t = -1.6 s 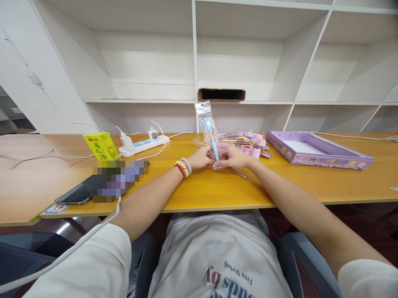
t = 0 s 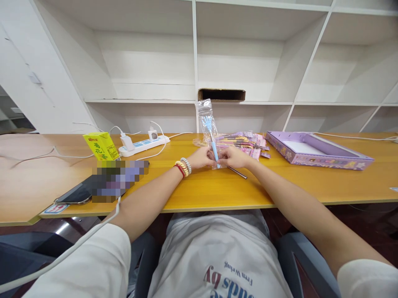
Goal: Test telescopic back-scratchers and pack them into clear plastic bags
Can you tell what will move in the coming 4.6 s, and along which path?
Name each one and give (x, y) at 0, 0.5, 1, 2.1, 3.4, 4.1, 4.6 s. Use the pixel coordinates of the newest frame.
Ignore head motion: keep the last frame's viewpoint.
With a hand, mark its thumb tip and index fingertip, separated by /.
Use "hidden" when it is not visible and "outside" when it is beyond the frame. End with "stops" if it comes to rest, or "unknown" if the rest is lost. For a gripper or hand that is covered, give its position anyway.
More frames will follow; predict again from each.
blue back-scratcher in clear plastic bag: (211, 136) (211, 135) (211, 135) (211, 135) (211, 134) (211, 131) (220, 127)
left hand: (217, 166)/(218, 157) (219, 167)/(218, 157) (218, 166)/(218, 157) (218, 166)/(218, 157) (219, 165)/(217, 156) (220, 160)/(218, 148) (221, 154)/(219, 149)
right hand: (220, 163)/(223, 164) (220, 163)/(222, 164) (219, 163)/(222, 164) (219, 162)/(220, 163) (219, 162)/(221, 163) (218, 157)/(222, 160) (216, 153)/(220, 159)

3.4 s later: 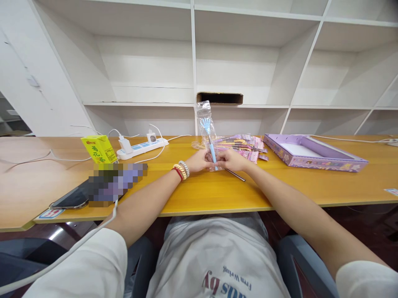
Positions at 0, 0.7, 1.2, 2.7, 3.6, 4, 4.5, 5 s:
blue back-scratcher in clear plastic bag: (209, 137) (209, 134) (218, 130) (228, 139) (230, 143) stops
left hand: (218, 168)/(216, 159) (218, 163)/(216, 151) (219, 157)/(217, 152) (205, 153)/(210, 149) (205, 156)/(211, 152) stops
right hand: (217, 164)/(219, 166) (216, 160)/(220, 163) (215, 155)/(218, 162) (221, 154)/(224, 154) (222, 154)/(226, 155) (222, 154)/(226, 155) (222, 154)/(226, 155) (222, 154)/(229, 158)

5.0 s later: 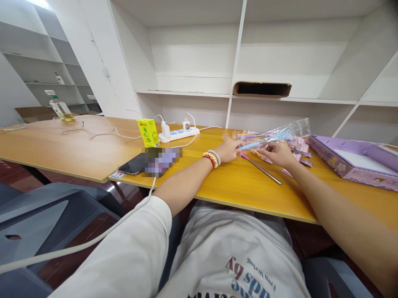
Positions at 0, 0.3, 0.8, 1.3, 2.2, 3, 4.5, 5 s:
blue back-scratcher in clear plastic bag: (269, 140) (270, 140) (274, 139) (274, 142) (274, 144) (279, 129) hidden (273, 140)
left hand: (239, 150)/(246, 147) (240, 150)/(246, 147) (241, 151)/(248, 147) (238, 152)/(247, 148) (239, 152)/(247, 150) (191, 129)/(177, 128) (238, 147)/(233, 154) (239, 150)/(236, 154)
right hand: (258, 149)/(263, 154) (259, 148)/(265, 154) (259, 150)/(265, 155) (260, 151)/(266, 157) (262, 156)/(266, 159) (258, 145)/(259, 145) unknown

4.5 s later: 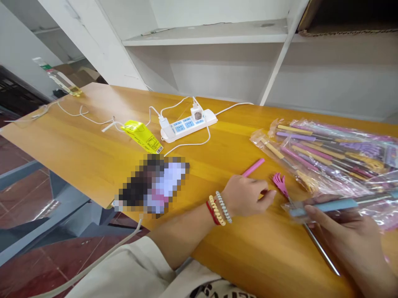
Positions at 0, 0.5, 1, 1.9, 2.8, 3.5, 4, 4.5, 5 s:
blue back-scratcher in clear plastic bag: hidden (368, 206) outside (386, 219) (335, 199) (313, 185) (302, 157) (289, 163) (305, 171)
pink label card: hidden hidden hidden (376, 255) (376, 255) (376, 255) (376, 255) (355, 239) outside
left hand: (276, 194)/(263, 196) (276, 201)/(269, 199) (270, 201)/(260, 197) (285, 225)/(278, 216) (282, 196)/(273, 182) (270, 173)/(261, 167) (255, 155)/(248, 155) (254, 157)/(249, 155) (260, 162)/(254, 159)

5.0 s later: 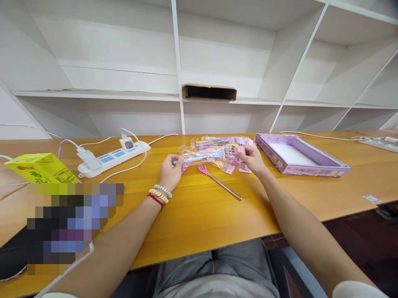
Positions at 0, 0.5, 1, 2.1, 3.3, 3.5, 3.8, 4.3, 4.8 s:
pink label card: (240, 151) (235, 155) (238, 156) (243, 151) (236, 155) (234, 154) (230, 155) (233, 156) (233, 158)
right hand: (237, 155)/(241, 158) (234, 156)/(238, 160) (239, 154)/(245, 157) (238, 150)/(241, 151) (235, 155)/(237, 154) (234, 155)/(240, 154) (234, 157)/(236, 155) (236, 159)/(238, 155) (235, 151)/(233, 155)

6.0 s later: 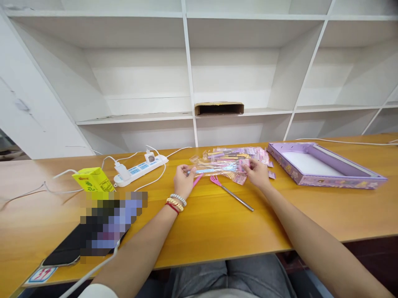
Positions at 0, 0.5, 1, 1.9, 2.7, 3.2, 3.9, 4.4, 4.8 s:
blue back-scratcher in clear plastic bag: (220, 169) (231, 158) (231, 161) stops
pink handle grip: (197, 180) (197, 180) (197, 180) (197, 180) (197, 180) (197, 180) (197, 180) (203, 178) (205, 177)
pink label card: (244, 166) (253, 162) (251, 161) (252, 165) stops
left hand: (195, 169)/(188, 168) (207, 150)/(204, 152) (213, 159)/(211, 159) (203, 177)/(200, 175) (205, 181)/(202, 178) (205, 181)/(202, 178) (205, 181)/(201, 177) stops

